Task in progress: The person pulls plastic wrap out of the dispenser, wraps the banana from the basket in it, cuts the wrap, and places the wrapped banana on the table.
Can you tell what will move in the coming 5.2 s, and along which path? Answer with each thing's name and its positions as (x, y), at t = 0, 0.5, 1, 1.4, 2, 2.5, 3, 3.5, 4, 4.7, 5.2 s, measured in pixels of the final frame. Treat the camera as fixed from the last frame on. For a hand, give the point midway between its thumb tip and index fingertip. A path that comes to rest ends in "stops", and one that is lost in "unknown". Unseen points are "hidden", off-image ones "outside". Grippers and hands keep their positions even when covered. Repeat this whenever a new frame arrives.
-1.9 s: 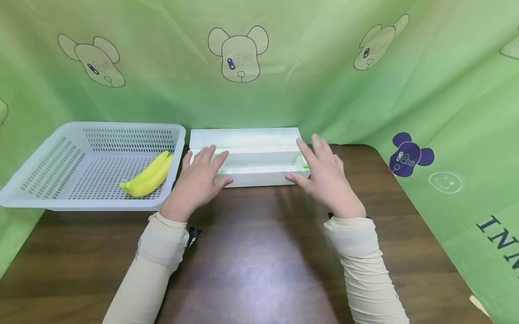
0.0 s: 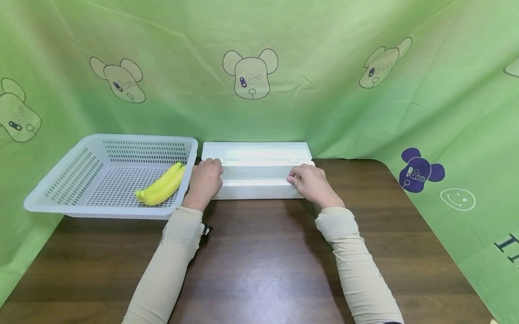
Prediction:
clear plastic wrap sheet: (255, 178) (257, 175) (257, 169) (256, 166) (257, 163) (258, 157) (258, 153) (259, 150) (260, 148) (260, 143) (261, 142)
left hand: (232, 173) (233, 171) (231, 168) (231, 163) (232, 156) (231, 143) (231, 138) (231, 134) (230, 127) (229, 123) (229, 119)
right hand: (302, 180) (306, 173) (306, 167) (308, 165) (313, 158) (317, 147) (319, 142) (320, 138) (321, 133) (325, 128) (321, 122)

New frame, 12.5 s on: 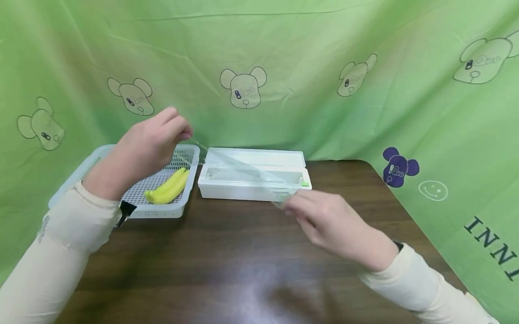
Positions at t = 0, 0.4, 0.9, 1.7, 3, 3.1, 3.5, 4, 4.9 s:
yellow banana bunch: (170, 189) (170, 189) (170, 189) (170, 189) (170, 189) (170, 189) (170, 189) (170, 189) (174, 177)
clear plastic wrap sheet: (242, 175) (251, 214) (252, 232) stops
left hand: (202, 137) (202, 196) (199, 252) (208, 266) (220, 256) (218, 255) (211, 233) (189, 184) (164, 186)
right hand: (303, 210) (307, 251) (312, 267) (306, 269) (292, 259) (294, 252) (320, 199) (319, 183) (317, 175)

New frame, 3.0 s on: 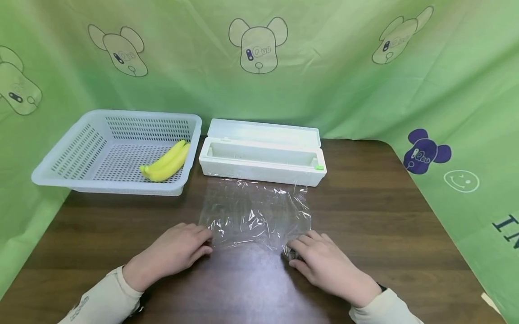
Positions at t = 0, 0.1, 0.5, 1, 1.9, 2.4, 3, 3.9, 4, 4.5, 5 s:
yellow banana bunch: (168, 164) (168, 164) (168, 164) (168, 164) (169, 161) (164, 152) (160, 146) (182, 146) (185, 146) (202, 150) (222, 160)
left hand: (223, 247) (221, 246) (214, 222) (188, 166) (160, 165) (152, 145) (142, 134) (164, 135) (167, 135) (185, 138) (205, 146)
right hand: (303, 254) (307, 248) (338, 190) (336, 170) (334, 160) stops

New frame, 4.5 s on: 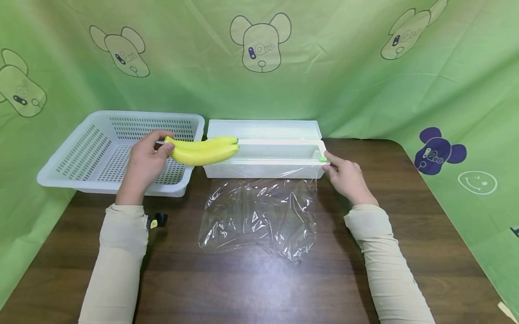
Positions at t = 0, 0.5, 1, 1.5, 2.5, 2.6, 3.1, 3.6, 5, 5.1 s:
yellow banana bunch: (203, 152) (224, 162) (244, 175) (257, 185) (266, 203) (272, 208) stops
clear plastic wrap sheet: (259, 216) (259, 216) (259, 216) (259, 216) (259, 216) (259, 216) (260, 219) (263, 221) (269, 199) (269, 199)
left hand: (187, 139) (207, 147) (229, 158) (243, 170) (251, 182) (249, 183) (230, 257) (226, 257) (234, 203) (238, 197)
right hand: (339, 158) (339, 158) (340, 158) (339, 158) (345, 156) (341, 168) (311, 262) (324, 264) (335, 219) (333, 215)

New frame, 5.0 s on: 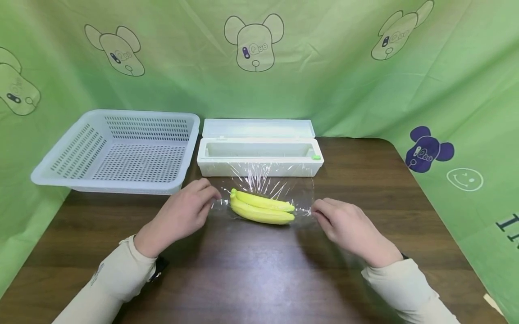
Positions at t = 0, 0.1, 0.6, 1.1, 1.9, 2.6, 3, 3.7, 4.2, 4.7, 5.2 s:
yellow banana bunch: (262, 209) (262, 209) (262, 209) (262, 209) (262, 209) (261, 201) (264, 197) (257, 180) (261, 178) (269, 180) (280, 180)
clear plastic wrap sheet: (264, 196) (264, 196) (265, 197) (266, 197) (266, 197) (263, 195) (263, 192) (259, 180) (260, 179) (262, 181) (271, 181)
left hand: (229, 200) (232, 194) (240, 179) (241, 191) (240, 174) (257, 192) (252, 188) (247, 178) (249, 176) (246, 168) (258, 167)
right hand: (327, 214) (325, 211) (322, 201) (321, 210) (324, 199) (291, 204) (292, 197) (295, 174) (300, 173) (304, 173) (329, 156)

